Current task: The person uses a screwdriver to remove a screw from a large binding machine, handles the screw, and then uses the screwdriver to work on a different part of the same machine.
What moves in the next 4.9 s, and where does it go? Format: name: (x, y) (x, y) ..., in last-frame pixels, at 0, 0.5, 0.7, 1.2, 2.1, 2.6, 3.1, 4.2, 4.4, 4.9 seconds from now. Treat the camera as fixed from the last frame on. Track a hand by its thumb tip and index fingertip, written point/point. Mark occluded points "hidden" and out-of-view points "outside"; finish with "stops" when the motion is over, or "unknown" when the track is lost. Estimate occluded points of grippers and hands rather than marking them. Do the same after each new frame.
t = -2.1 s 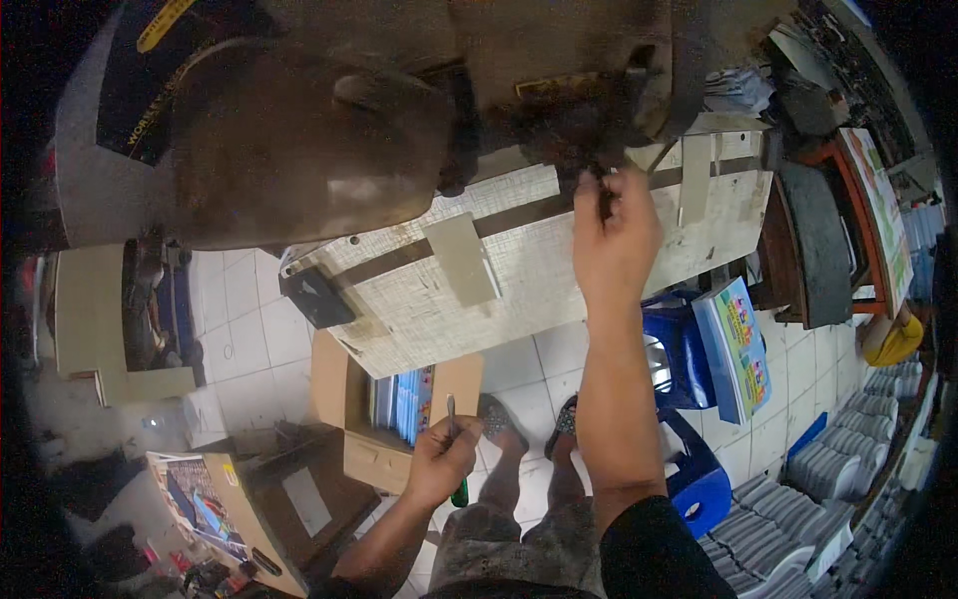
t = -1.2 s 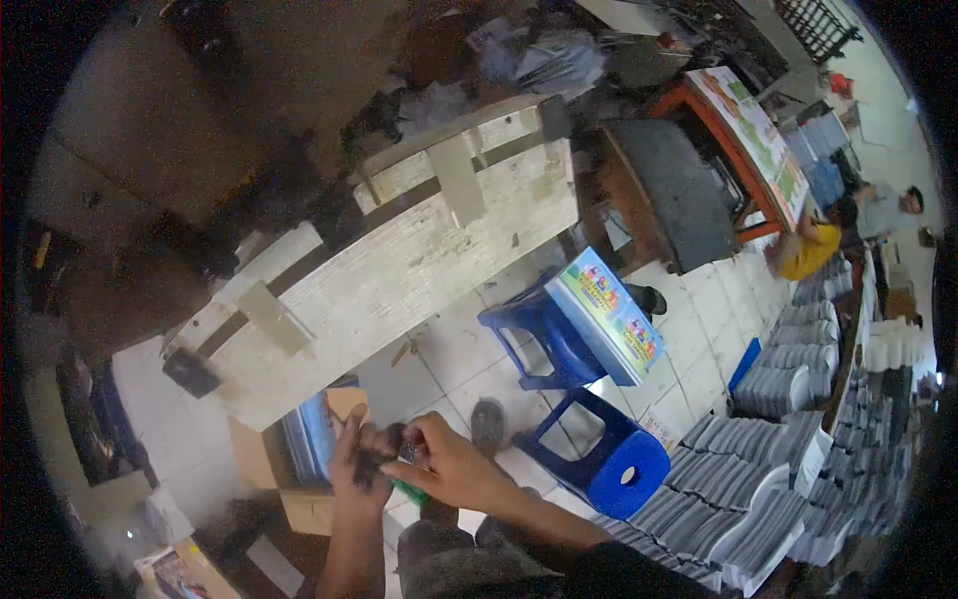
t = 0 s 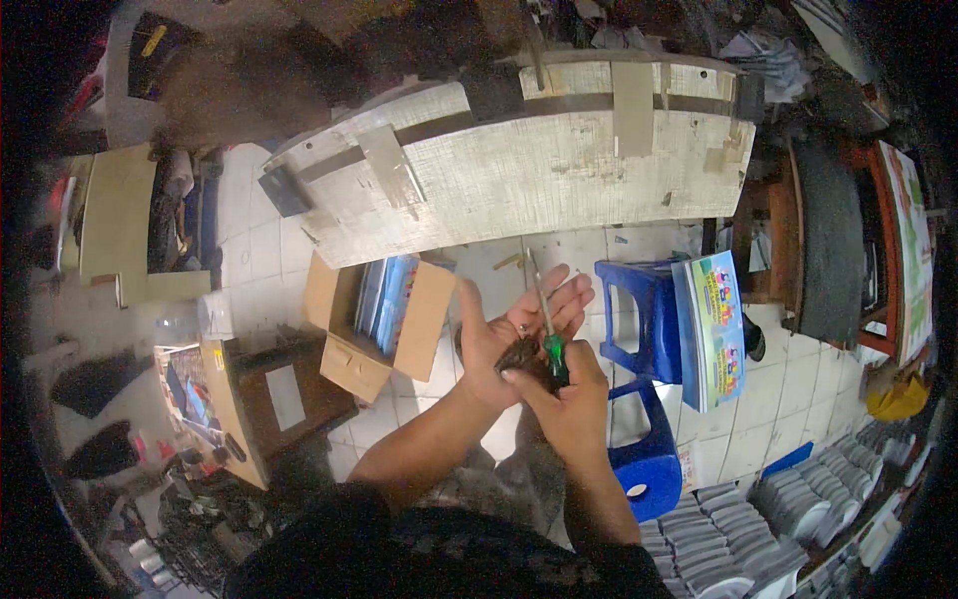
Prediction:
green-handled screwdriver: (551, 340) (559, 321) (561, 320) (615, 242) (629, 195) (616, 203) (565, 206) (501, 148) stops
small dark metal plate: (515, 356) (520, 352) (524, 353) (548, 278) (466, 101) (478, 96) (482, 93) (493, 94) stops
left hand: (458, 280)/(566, 270) (482, 284)/(551, 292) (489, 279)/(534, 294) (532, 294)/(530, 285) (468, 99)/(459, 100) (470, 100)/(460, 105) stops
right hand: (513, 375)/(546, 351) (518, 367)/(543, 333) (524, 364)/(545, 340) (563, 285)/(584, 271) (584, 214)/(599, 210) (571, 225)/(589, 223) (554, 216)/(574, 226) (518, 171)/(510, 103) stops

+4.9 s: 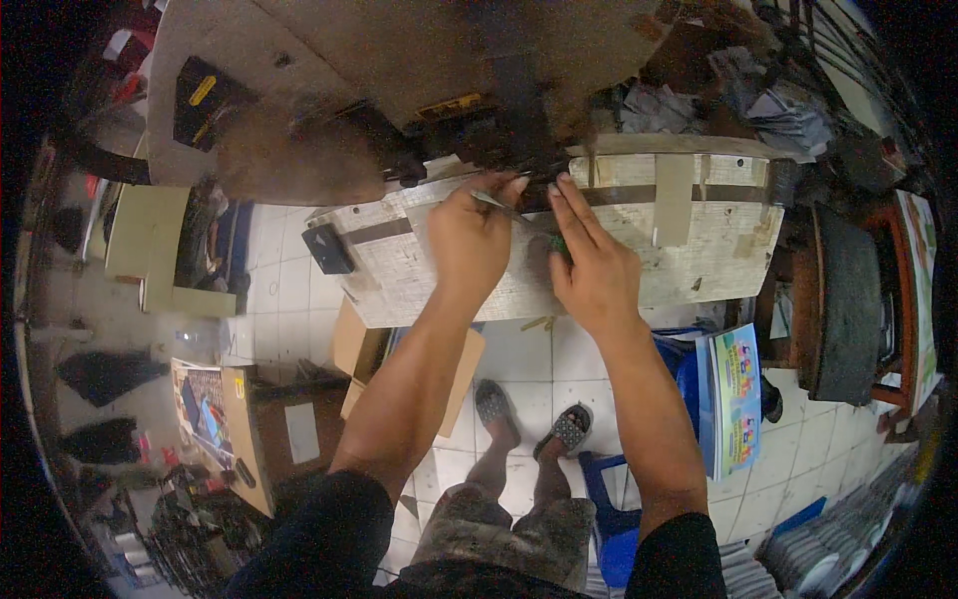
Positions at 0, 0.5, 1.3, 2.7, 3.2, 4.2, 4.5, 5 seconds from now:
green-handled screwdriver: (545, 237) (542, 232) (587, 208) (585, 195) (580, 195) (576, 196) (582, 201) (564, 236)
right hand: (559, 255)/(556, 189) (556, 253)/(552, 193) (561, 209)/(574, 198) (563, 178)/(580, 183) (559, 176)/(576, 182) (558, 177)/(574, 181) (564, 185)/(577, 183) (573, 246)/(569, 184)

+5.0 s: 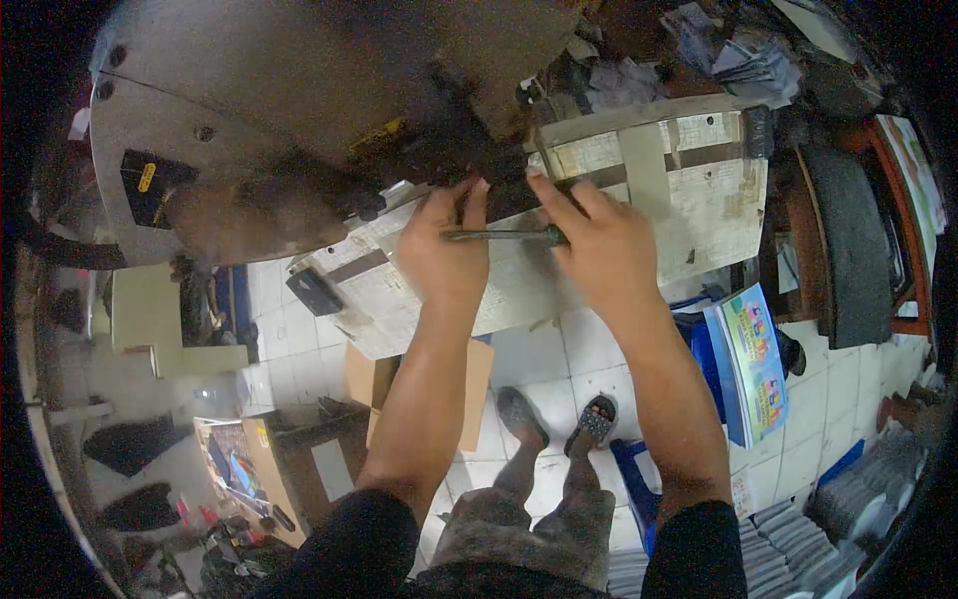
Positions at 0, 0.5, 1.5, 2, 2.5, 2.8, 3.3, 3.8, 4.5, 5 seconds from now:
green-handled screwdriver: (542, 235) (528, 233) (543, 213) (545, 220) (560, 252) (632, 375) (536, 378) (541, 391) (464, 403) (457, 430)
small metal screw: hidden hidden hidden hidden hidden (490, 350) (509, 370) (524, 343) (545, 303) (494, 189)
left hand: (479, 187)/(468, 188) (476, 188)/(461, 208) (488, 190)/(484, 196) (487, 196)/(483, 194) (453, 282)/(464, 253) (466, 336)/(494, 289) (496, 359)/(525, 315) (523, 374)/(539, 383) (445, 371)/(463, 394) (446, 404)/(460, 423)
right hand: (555, 243)/(536, 181) (552, 242)/(521, 172) (559, 226)/(536, 170) (554, 236)/(534, 175) (564, 260)/(553, 214) (587, 369)/(594, 361) (518, 378)/(529, 369) (532, 407)/(543, 392) (544, 317)/(547, 300) (502, 197)/(506, 186)

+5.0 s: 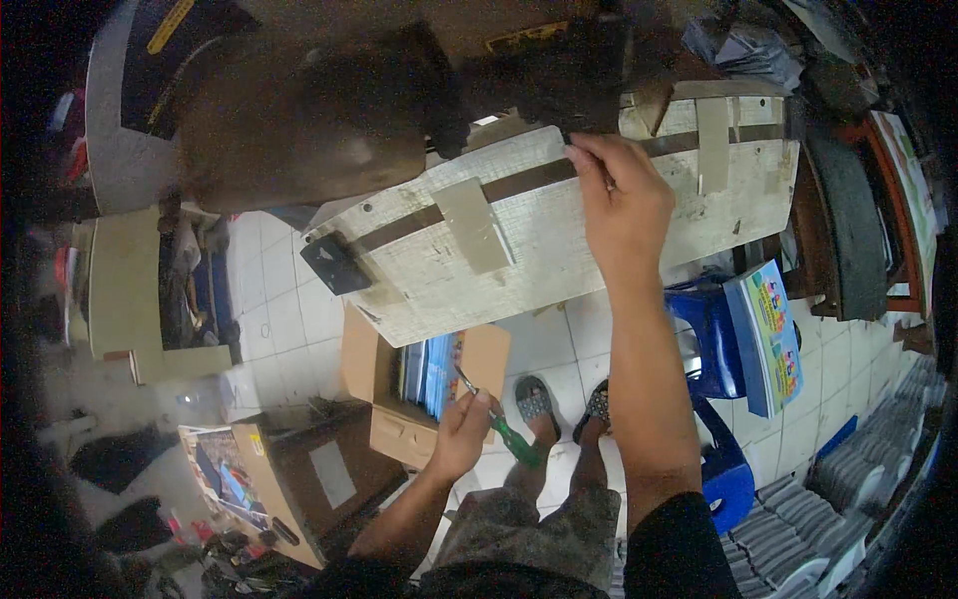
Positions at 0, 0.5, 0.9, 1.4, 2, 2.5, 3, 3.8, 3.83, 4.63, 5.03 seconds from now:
green-handled screwdriver: (495, 421) (485, 415) (478, 410) (477, 411) (480, 413) (485, 413) (485, 413) (486, 415) (487, 415) (474, 424) (498, 394)
left hand: (481, 393)/(497, 413) (472, 391)/(487, 409) (468, 390)/(485, 409) (466, 388)/(482, 408) (469, 391)/(485, 409) (472, 390)/(487, 408) (472, 392)/(488, 408) (475, 393)/(487, 412) (475, 393)/(487, 413) (457, 397)/(473, 415) (474, 358)/(500, 384)
right hand: (577, 152)/(581, 142) (582, 143)/(582, 135) (584, 149)/(585, 135) (583, 148)/(587, 133) (583, 143)/(599, 138) (580, 151)/(583, 137) (576, 153)/(583, 143) (575, 142)/(577, 157) (574, 143)/(575, 161) (571, 146)/(582, 162) (577, 142)/(587, 155)

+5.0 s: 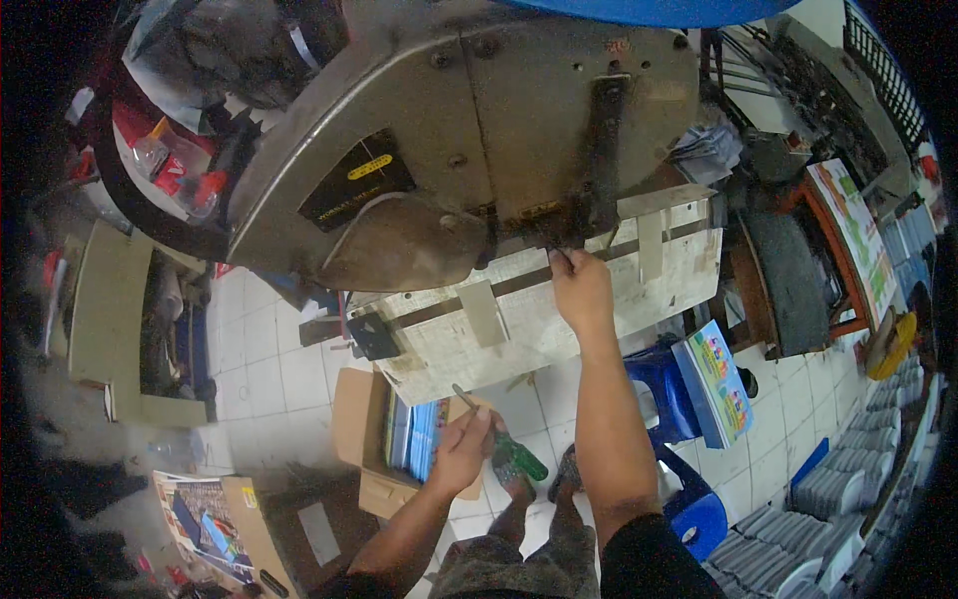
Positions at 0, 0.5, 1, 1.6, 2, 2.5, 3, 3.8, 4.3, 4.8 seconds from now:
green-handled screwdriver: (498, 437) (498, 442) (498, 444) (539, 397) (564, 336) (560, 333) (569, 330) (565, 331) (566, 323) (568, 321)
left hand: (480, 411)/(499, 430) (480, 416)/(498, 436) (479, 419)/(498, 440) (528, 353)/(539, 387) (547, 283)/(563, 321) (549, 284)/(559, 319) (544, 279)/(565, 292) (545, 275)/(566, 295) (546, 276)/(571, 301) (553, 280)/(568, 297)
right hand: (554, 252)/(560, 260) (556, 260)/(555, 259) (552, 262)/(552, 259) (553, 256)/(561, 262) (552, 256)/(558, 262) (558, 255)/(554, 276) (559, 258)/(557, 277) (572, 288)/(573, 276) (573, 371)/(588, 334) (577, 362)/(590, 333)

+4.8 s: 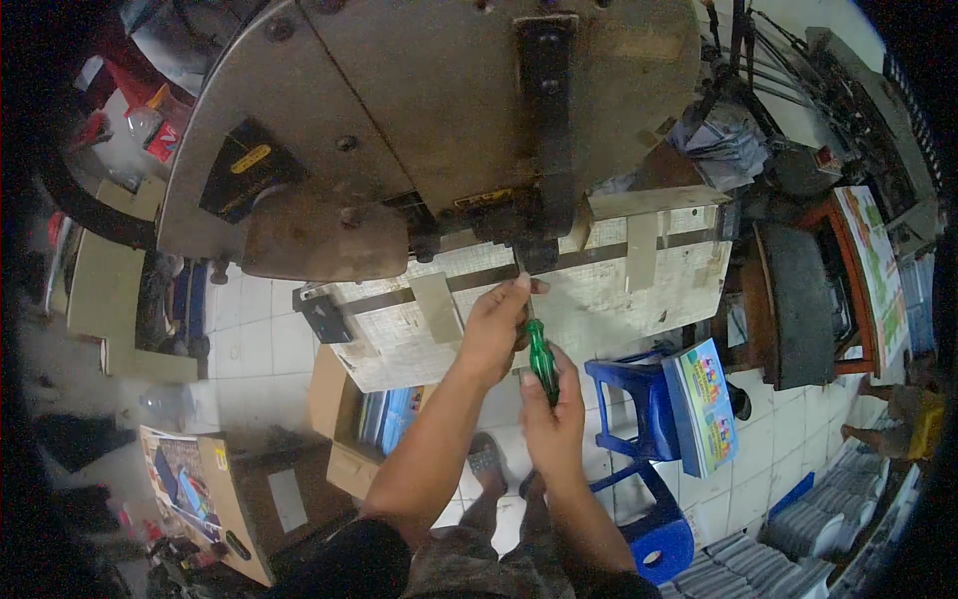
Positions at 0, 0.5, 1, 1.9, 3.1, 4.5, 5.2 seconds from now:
left hand: (524, 276)/(540, 297) (535, 278)/(540, 304) (537, 278)/(540, 300) (523, 271)/(538, 274) (525, 277)/(547, 290) (527, 268)/(548, 281) (519, 262)/(539, 277)
right hand: (537, 374)/(559, 342) (555, 363)/(539, 347) (569, 355)/(540, 344) (533, 367)/(537, 343) (572, 357)/(541, 347) (570, 355)/(549, 333) (532, 353)/(554, 317)

